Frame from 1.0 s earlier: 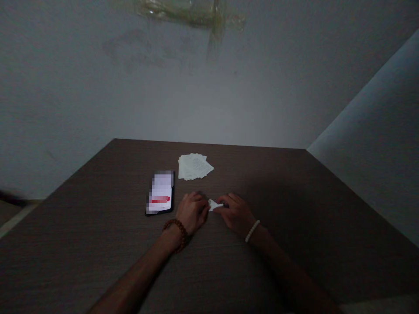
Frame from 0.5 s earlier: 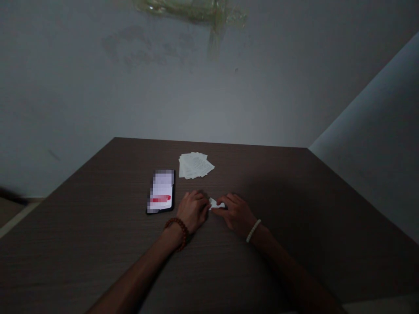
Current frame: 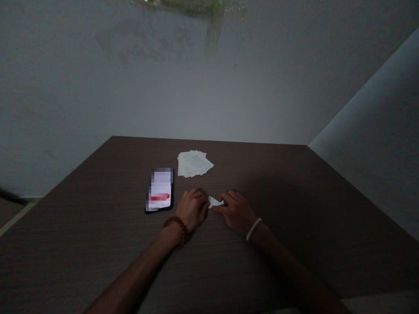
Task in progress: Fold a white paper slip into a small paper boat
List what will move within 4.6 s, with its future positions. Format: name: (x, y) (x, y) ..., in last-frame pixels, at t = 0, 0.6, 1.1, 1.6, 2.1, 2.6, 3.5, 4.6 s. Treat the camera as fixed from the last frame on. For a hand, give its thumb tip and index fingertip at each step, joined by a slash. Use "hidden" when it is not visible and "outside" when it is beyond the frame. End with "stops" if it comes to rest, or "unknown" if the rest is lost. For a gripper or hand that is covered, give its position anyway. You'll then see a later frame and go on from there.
left hand: (208, 204)/(207, 208) (209, 204)/(208, 207) (208, 204)/(208, 207) (208, 204)/(211, 202) (201, 205)/(207, 204) (205, 206)/(206, 204) (202, 212)/(213, 211) (200, 211)/(212, 208)
right hand: (222, 210)/(212, 209) (221, 206)/(217, 195) (221, 203)/(218, 196) (221, 203)/(218, 200) (221, 203)/(218, 201) (220, 203)/(218, 203) (222, 209)/(215, 211) (226, 213)/(217, 210)

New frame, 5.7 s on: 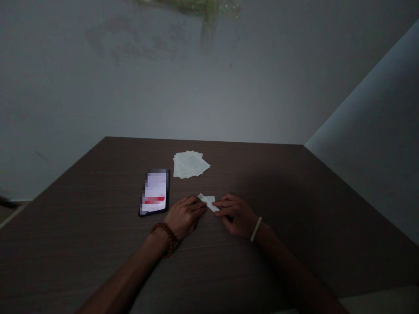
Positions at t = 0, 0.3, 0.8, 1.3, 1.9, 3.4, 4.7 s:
left hand: (198, 215)/(208, 211) (198, 216)/(210, 211) (196, 218)/(212, 211) (198, 222)/(215, 217) (201, 227)/(219, 223) (197, 214)/(207, 205) (199, 205)/(203, 207)
right hand: (223, 217)/(214, 218) (224, 214)/(215, 215) (216, 206)/(212, 201) (217, 207)/(212, 202) (217, 207)/(212, 203) (221, 215)/(210, 217) (219, 213)/(208, 211)

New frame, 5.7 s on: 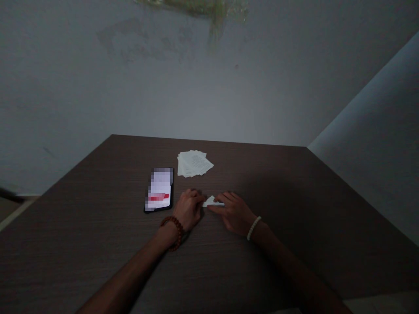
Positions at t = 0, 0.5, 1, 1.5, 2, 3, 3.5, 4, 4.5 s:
right hand: (222, 214)/(208, 208) (221, 213)/(206, 204) (221, 213)/(207, 205) (218, 211)/(203, 202) (230, 212)/(220, 210) (220, 206)/(220, 206) (220, 204)/(218, 205) (221, 207)/(217, 204) (217, 212)/(208, 211)

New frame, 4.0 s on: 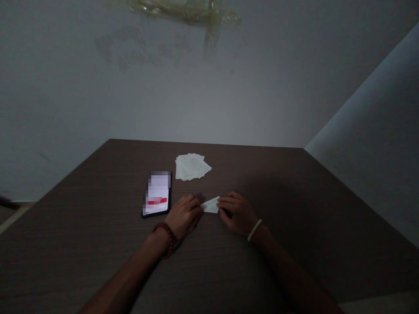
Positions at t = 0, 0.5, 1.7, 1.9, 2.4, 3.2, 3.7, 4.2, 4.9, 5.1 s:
right hand: (220, 210)/(215, 208) (215, 216)/(207, 215) (217, 220)/(206, 219) (217, 221)/(204, 216) (216, 219)/(204, 211) (217, 220)/(203, 209) (216, 219)/(205, 212) (215, 218)/(205, 213) (217, 219)/(205, 213) (220, 210)/(210, 202)

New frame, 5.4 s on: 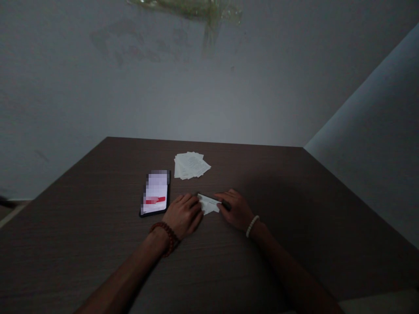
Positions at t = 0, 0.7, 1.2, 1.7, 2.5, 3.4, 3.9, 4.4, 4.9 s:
left hand: (202, 213)/(202, 210) (203, 212)/(205, 209) (203, 214)/(207, 209) (205, 220)/(208, 212) (206, 225)/(210, 217) (207, 227)/(214, 216) (207, 227)/(216, 214) stops
right hand: (219, 204)/(213, 196) (219, 209)/(215, 206) (216, 211)/(214, 211) (218, 211)/(216, 213) (218, 210)/(217, 211) (217, 207)/(216, 207) (215, 207)/(216, 207) (223, 206)/(219, 207) (224, 213)/(217, 214)

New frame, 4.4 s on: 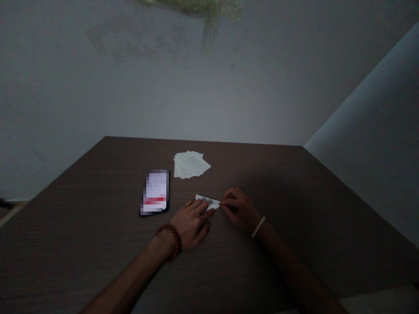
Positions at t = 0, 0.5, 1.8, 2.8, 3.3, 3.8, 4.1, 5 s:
folded white paper slip: (209, 202) (209, 202) (209, 204) (207, 208) stops
left hand: (209, 225)/(216, 212) (209, 225)/(217, 212) (207, 219)/(211, 216) (200, 204)/(204, 202) (196, 206)/(202, 210) (198, 215)/(206, 209) (199, 215)/(208, 207) (201, 208)/(200, 206)
right hand: (223, 205)/(219, 205) (225, 212)/(217, 213) (221, 214)/(214, 211) (214, 204)/(214, 202) (212, 206)/(211, 205) (213, 208)/(213, 209) (213, 208)/(209, 207) (211, 210)/(211, 203)

